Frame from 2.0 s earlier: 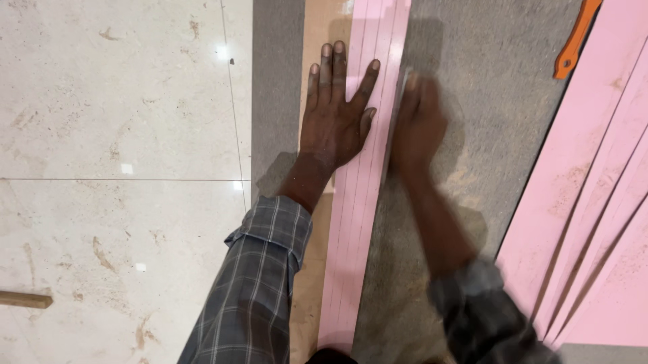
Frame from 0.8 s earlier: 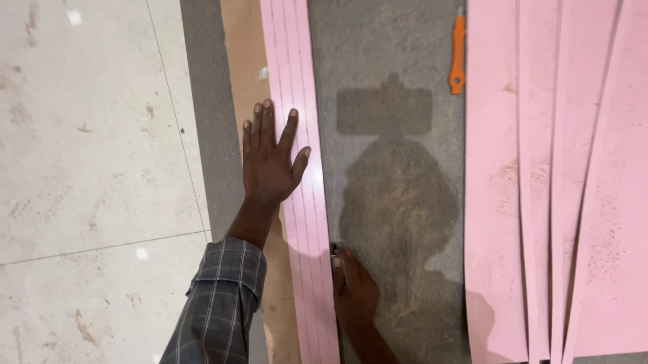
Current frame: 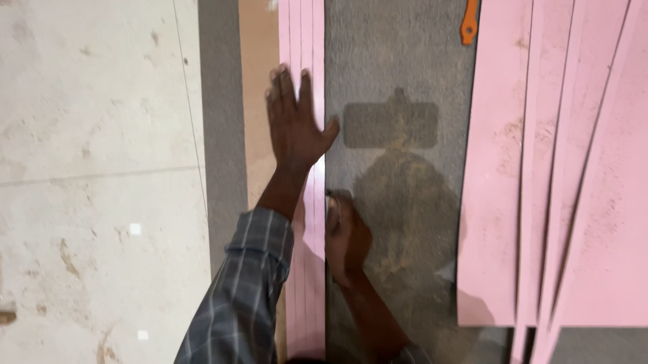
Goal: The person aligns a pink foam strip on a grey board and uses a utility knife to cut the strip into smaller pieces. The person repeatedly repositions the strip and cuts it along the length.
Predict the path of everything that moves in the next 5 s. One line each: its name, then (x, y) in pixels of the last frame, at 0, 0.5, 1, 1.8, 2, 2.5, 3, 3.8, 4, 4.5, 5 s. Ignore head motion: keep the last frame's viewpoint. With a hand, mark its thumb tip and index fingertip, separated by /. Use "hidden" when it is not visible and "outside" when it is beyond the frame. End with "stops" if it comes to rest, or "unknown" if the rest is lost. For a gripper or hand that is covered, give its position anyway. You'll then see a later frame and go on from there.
long pink strip with ruled lines: (310, 182) (310, 173) (309, 158) (306, 140) (308, 156) (311, 175) (318, 188) (317, 196) (314, 210) (306, 260) (311, 225)
metal hand plane with red handles: (333, 233) (398, 224) (396, 222) (394, 221) (394, 221) (398, 224) (341, 225) (340, 232) stops
left hand: (332, 117)/(300, 75) (327, 177)/(299, 136) (322, 176)/(305, 139) (324, 175)/(299, 145) (314, 169)/(299, 146) (310, 177)/(303, 145) (314, 177)/(307, 145) (313, 183)/(304, 150) (309, 183)/(302, 153) (303, 180)/(296, 154) (310, 179)/(302, 146)
right hand: (332, 207)/(335, 200) (410, 191)/(407, 189) (405, 186)/(405, 183) (401, 187)/(401, 180) (401, 188)/(401, 179) (407, 189)/(407, 185) (352, 190)/(353, 187) (359, 222)/(371, 210) (341, 320)/(342, 318) (322, 339)/(329, 344) (363, 281)/(373, 282)

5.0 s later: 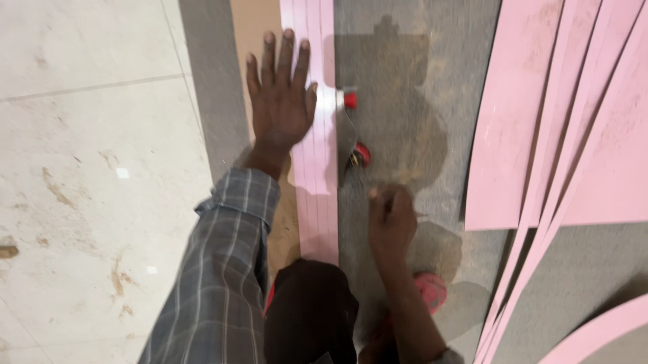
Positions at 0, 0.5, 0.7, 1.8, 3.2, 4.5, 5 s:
long pink strip with ruled lines: (318, 136) (328, 123) (326, 116) (326, 121) (309, 16) outside outside
metal hand plane with red handles: (350, 142) (346, 135) (351, 179) (353, 37) outside outside (349, 51)
left hand: (315, 84)/(304, 42) (324, 65)/(315, 36) (323, 67)/(318, 27) (322, 73)/(320, 28) outside outside outside
right hand: (375, 190)/(384, 191) (345, 97)/(344, 87) (347, 146)/(353, 138) outside outside outside outside/(356, 0)

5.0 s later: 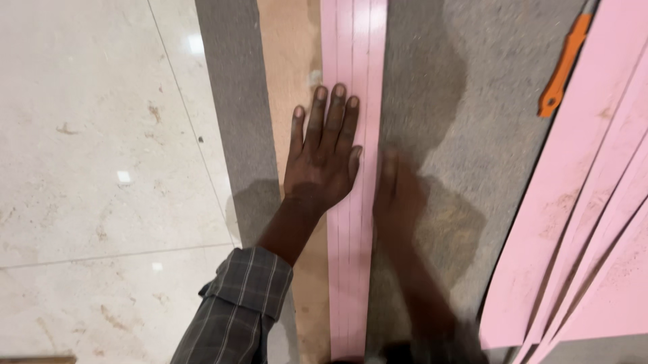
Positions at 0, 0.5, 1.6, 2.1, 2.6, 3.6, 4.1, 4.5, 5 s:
long pink strip with ruled lines: (356, 192) (360, 166) (359, 165) (356, 80) outside outside outside outside outside
metal hand plane with red handles: (381, 202) outside (388, 36) (394, 34) (388, 22) (384, 39) (387, 36) (386, 32) (389, 29)
left hand: (358, 146)/(352, 100) (358, 143)/(354, 98) (358, 147)/(351, 103) (352, 49)/outside (352, 16)/outside outside outside outside outside
right hand: (391, 158)/(388, 156) outside outside outside outside (392, 1)/(395, 0) (389, 16)/(395, 12) (389, 10)/(390, 9) (388, 9)/(392, 2)

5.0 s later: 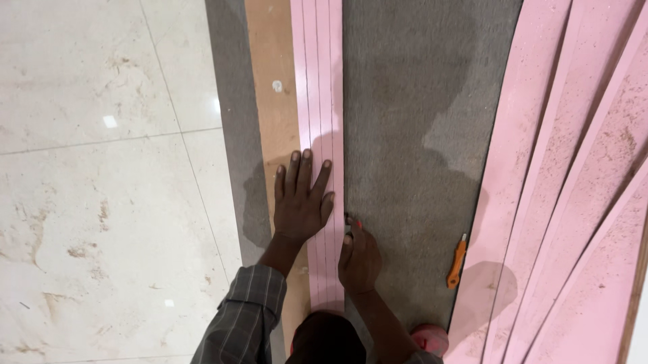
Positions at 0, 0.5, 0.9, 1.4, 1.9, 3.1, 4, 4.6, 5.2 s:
long pink strip with ruled lines: (322, 157) (330, 206) (330, 204) (332, 208) (328, 190) (321, 142) (316, 149) (323, 199) (321, 183)
metal hand plane with red handles: (348, 243) (350, 241) (350, 248) (352, 278) (354, 97) (347, 234) (349, 233) (448, 326) (402, 205)
left hand: (331, 192)/(326, 162) (332, 182)/(326, 153) (333, 187)/(328, 156) (334, 185)/(328, 155) (333, 190)/(330, 160) (329, 195)/(322, 163) (338, 194)/(325, 158) (310, 235)/(329, 184) outside
right hand: (347, 236)/(352, 220) (352, 232)/(357, 218) (353, 229)/(359, 215) (356, 252)/(362, 233) (357, 50)/(360, 60) (348, 225)/(352, 212) (345, 218)/(354, 205) (439, 286)/(445, 268) (397, 148)/(398, 160)

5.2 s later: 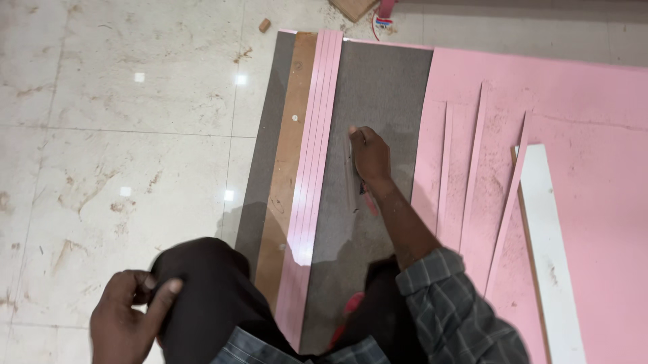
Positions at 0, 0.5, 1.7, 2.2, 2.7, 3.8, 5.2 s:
long pink strip with ruled lines: (309, 182) (309, 182) (309, 182) (312, 164) (312, 175) (308, 197) (314, 169)
metal hand plane with red handles: (355, 174) (348, 163) (375, 194) (361, 215) (362, 217) (361, 213) (340, 207)
left hand: (179, 277)/(155, 284) (216, 314)/(194, 325) (260, 228)/(270, 197) (303, 217)/(326, 179) (302, 215)/(327, 185) (303, 234)/(324, 193) (312, 191)/(317, 137)
right hand: (353, 131)/(355, 148) (358, 123)/(354, 141) (370, 159)/(370, 169) (367, 189)/(367, 192) (369, 190)/(370, 194) (368, 186)/(369, 191) (343, 192)/(344, 190)

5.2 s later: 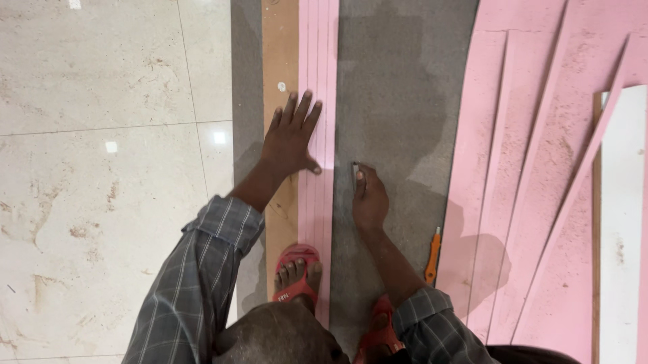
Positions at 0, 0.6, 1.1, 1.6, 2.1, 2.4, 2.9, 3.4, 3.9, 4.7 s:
long pink strip with ruled lines: (319, 152) (317, 149) (316, 159) (316, 141) (315, 134) (315, 105) (312, 82) (318, 80) (314, 77) (313, 69)
metal hand plane with red handles: (357, 192) (339, 229) (346, 105) (340, 218) (347, 100) (342, 185) (351, 9) (345, 134) (355, 3) (348, 122)
left hand: (319, 173)/(318, 100) (319, 150)/(321, 68) (320, 148)/(325, 68) (324, 132)/(321, 44) (322, 122)/(323, 37) (322, 103)/(325, 15) (323, 102)/(326, 16) (322, 52)/outside (325, 66)/outside (326, 68)/outside
right hand: (360, 173)/(360, 167) (344, 210)/(346, 201) (353, 70)/(350, 74) (345, 195)/(348, 187) (350, 67)/(350, 74) (349, 165)/(350, 160) outside (348, 107)/(349, 107) outside (350, 85)/(354, 87)

